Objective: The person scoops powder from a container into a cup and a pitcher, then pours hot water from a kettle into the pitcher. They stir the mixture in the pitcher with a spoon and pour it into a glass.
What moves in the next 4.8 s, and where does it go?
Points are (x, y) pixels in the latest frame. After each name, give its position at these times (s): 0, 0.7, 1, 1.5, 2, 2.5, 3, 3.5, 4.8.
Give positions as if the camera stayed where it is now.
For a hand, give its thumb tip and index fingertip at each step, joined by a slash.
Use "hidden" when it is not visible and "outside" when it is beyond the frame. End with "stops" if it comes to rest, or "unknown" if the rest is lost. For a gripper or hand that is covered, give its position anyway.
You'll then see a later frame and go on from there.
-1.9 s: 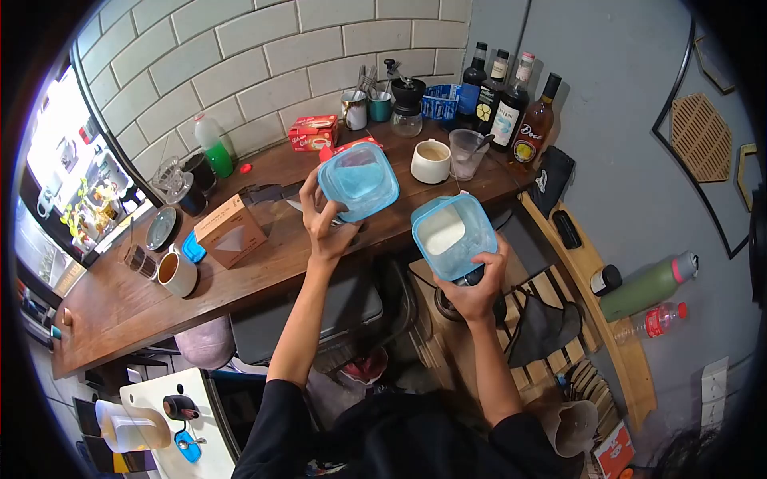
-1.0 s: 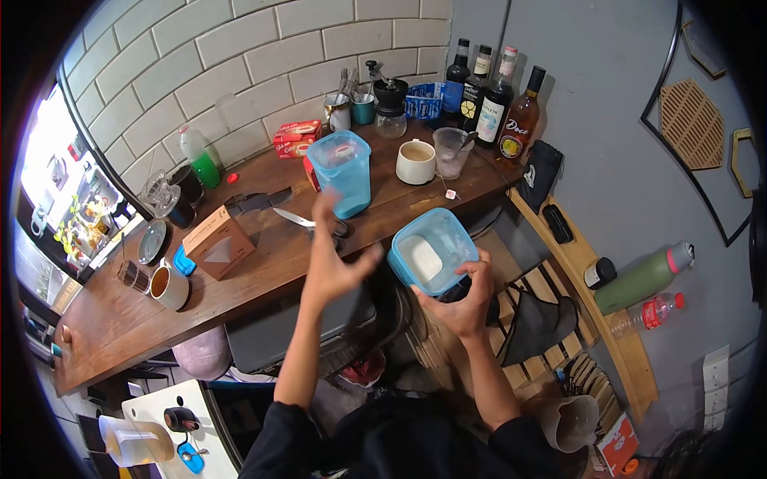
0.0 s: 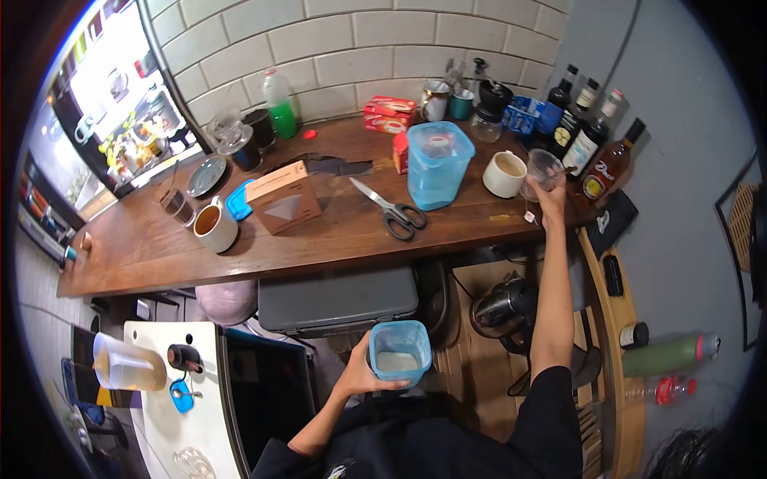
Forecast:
open blue container of white powder: (399, 352) (352, 361) (306, 390) (221, 462) outside outside outside outside (214, 475)
clear plastic cup of pink powder: (542, 175) (545, 201) (373, 279) (197, 418) (193, 436) stops
long metal spoon: (554, 175) (491, 244) (431, 302) (216, 428) (209, 444) (210, 438) (189, 436) (185, 431) (196, 470)
left hand: (406, 382)/(394, 331) (366, 387)/(343, 344) (326, 412)/(293, 375) (242, 475)/(209, 456) outside outside unknown
right hand: (525, 177)/(550, 164) (534, 211)/(557, 182) (373, 318)/(382, 235) (213, 436)/(193, 402) (206, 451)/(187, 421) (209, 446)/(198, 422) (185, 437)/(186, 432) (181, 431)/(184, 432) (191, 467)/(193, 467)

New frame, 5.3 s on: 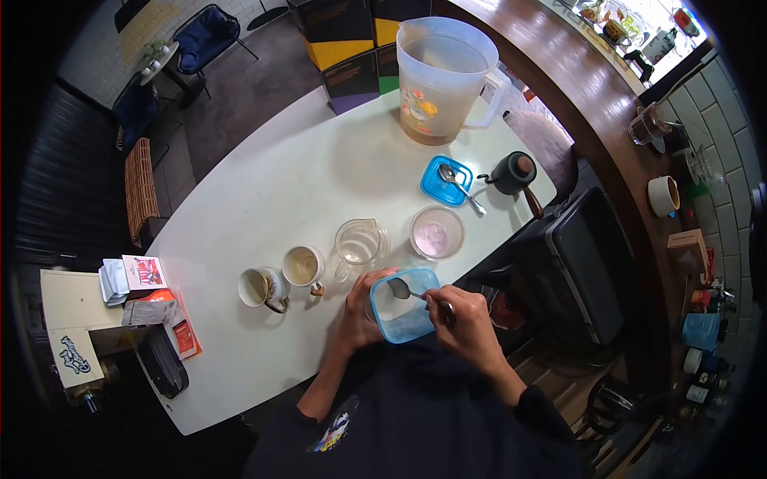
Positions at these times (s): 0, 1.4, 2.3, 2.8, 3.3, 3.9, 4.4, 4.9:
open blue container of white powder: (406, 305) (404, 297) (402, 297) (384, 306) (372, 312) stops
long metal spoon: (422, 297) (442, 287) (447, 285) (443, 269) (418, 229) (407, 229) stops
left hand: (408, 324)/(391, 273) (405, 321)/(384, 268) (404, 317)/(380, 268) (389, 326)/(363, 276) (375, 333)/(354, 282) (381, 344)/(361, 281) (373, 341)/(363, 282) (373, 336)/(363, 281)
right hand: (430, 303)/(427, 296) (476, 273)/(459, 283) (484, 271)/(467, 281) (502, 246)/(478, 258) (459, 209)/(441, 220) (435, 213)/(423, 223) (429, 218)/(417, 228) (422, 229)/(413, 231)

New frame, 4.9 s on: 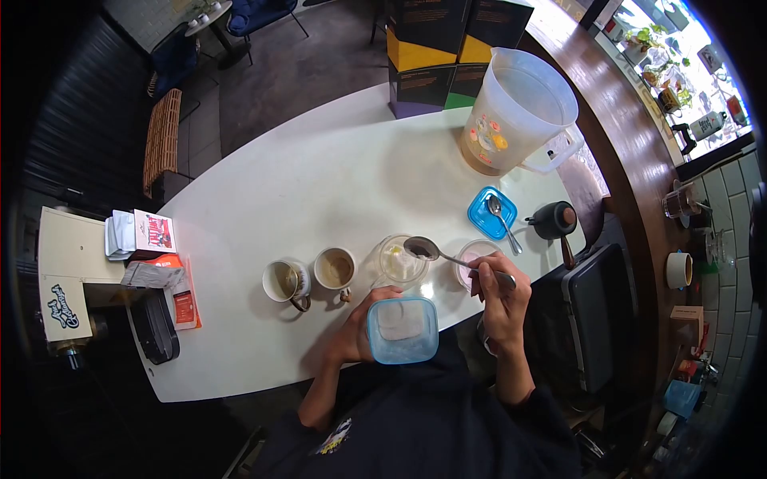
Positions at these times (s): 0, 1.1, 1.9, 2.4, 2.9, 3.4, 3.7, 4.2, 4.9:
long metal spoon: (458, 261) (518, 280) (509, 276) (517, 276) (526, 281) (500, 270) (472, 263) (453, 262) (489, 256)
left hand: (396, 353)/(400, 298) (412, 345)/(409, 292) stops
right hand: (480, 266)/(470, 266) (540, 279)/(529, 284) (533, 270)/(520, 276) (545, 273)/(532, 278) (564, 278)/(548, 282) (548, 263)/(529, 268) (514, 258)/(497, 261) (479, 261)/(468, 265) (538, 252)/(522, 254)

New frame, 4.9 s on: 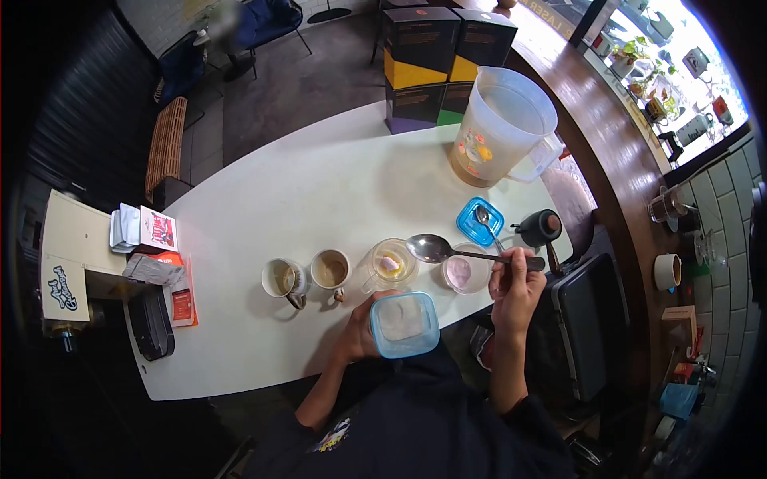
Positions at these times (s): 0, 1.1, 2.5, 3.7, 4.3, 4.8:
open blue container of white powder: (404, 325) (426, 329) (424, 332) (664, 440) (671, 426) (669, 425)
clear plastic cup of pink powder: (465, 269) (465, 269) (472, 274) (646, 471) (653, 454) (658, 450)
long metal spoon: (473, 255) (507, 284) (442, 326) (674, 435) (682, 417) (684, 415)
left hand: (404, 345)/(398, 294) (424, 348)/(418, 300) (429, 353)/(416, 305) (655, 457)/(676, 431) (662, 445)/(680, 416) (652, 438)/(677, 411)
right hand: (520, 250)/(504, 253) (532, 284)/(520, 287) (454, 293)/(489, 253) (646, 465)/(648, 477) (655, 446)/(655, 460) (658, 443)/(659, 456)

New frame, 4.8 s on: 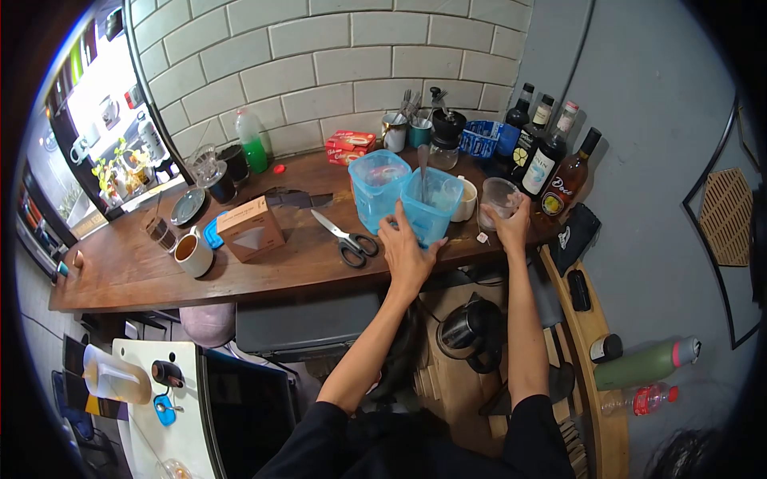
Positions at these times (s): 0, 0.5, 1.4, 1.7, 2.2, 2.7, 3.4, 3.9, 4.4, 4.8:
small black gooseneck pot with wooden handle: (165, 372) (165, 372) (165, 372) (166, 374) (164, 381) (160, 378) (320, 377) (393, 369) (383, 364) (380, 359)
small black lid with wooden knob: (158, 371) (158, 371) (159, 370) (155, 366) (185, 359) (184, 362) stops
left hand: (441, 243)/(394, 202) (386, 323)/(360, 283) (182, 392)/(192, 385) (178, 381)/(188, 373) (171, 390)/(182, 387) (164, 396)/(178, 395) (302, 387)/(320, 399) (370, 379)/(379, 389) (359, 375)/(372, 382) (360, 370)/(371, 380)
right hand: (482, 206)/(514, 193) (497, 232)/(509, 223) (165, 376)/(158, 362) (158, 373)/(153, 360) (188, 364)/(185, 350) (188, 368)/(181, 352) (432, 361)/(441, 353) (480, 353)/(491, 347) (484, 352)/(486, 354) (492, 349)/(495, 347)

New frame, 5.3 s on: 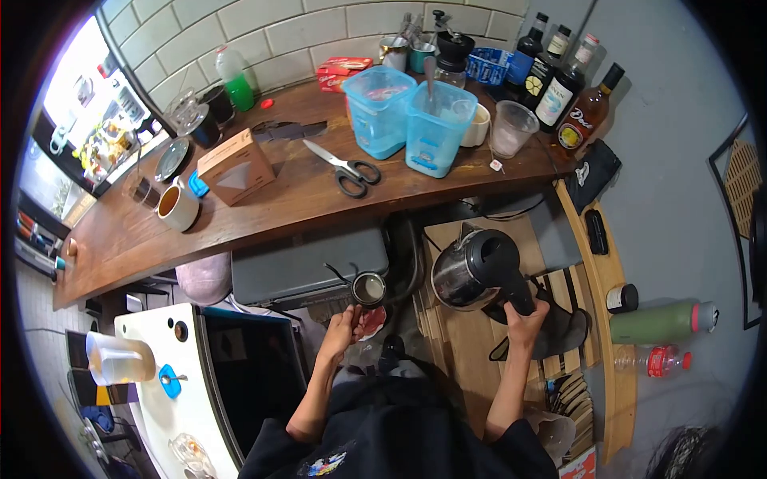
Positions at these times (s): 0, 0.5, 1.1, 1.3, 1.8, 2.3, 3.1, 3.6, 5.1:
small black gooseneck pot with wooden handle: (368, 290) (310, 294) (253, 322) (246, 327) (234, 332) (230, 325) (235, 328) (234, 330) (233, 335)
steel and black electric kettle: (476, 269) (374, 301) (283, 332) (274, 336) (267, 337) (267, 333) (266, 337) (262, 342) (263, 346)
left hand: (350, 303)/(365, 317) (300, 310)/(316, 325) (251, 337)/(273, 350) (245, 342)/(267, 354) (235, 344)/(254, 355) (231, 337)/(251, 349) (235, 341)/(257, 352) (234, 343)/(256, 353) (233, 348)/(256, 360)
right hand: (506, 300)/(510, 303) (421, 317)/(428, 319) (314, 330)/(320, 335) (302, 333)/(305, 331) (288, 331)/(296, 330) (287, 329)/(295, 328) (284, 333)/(289, 330) (279, 337)/(284, 335) (283, 343)/(285, 339)

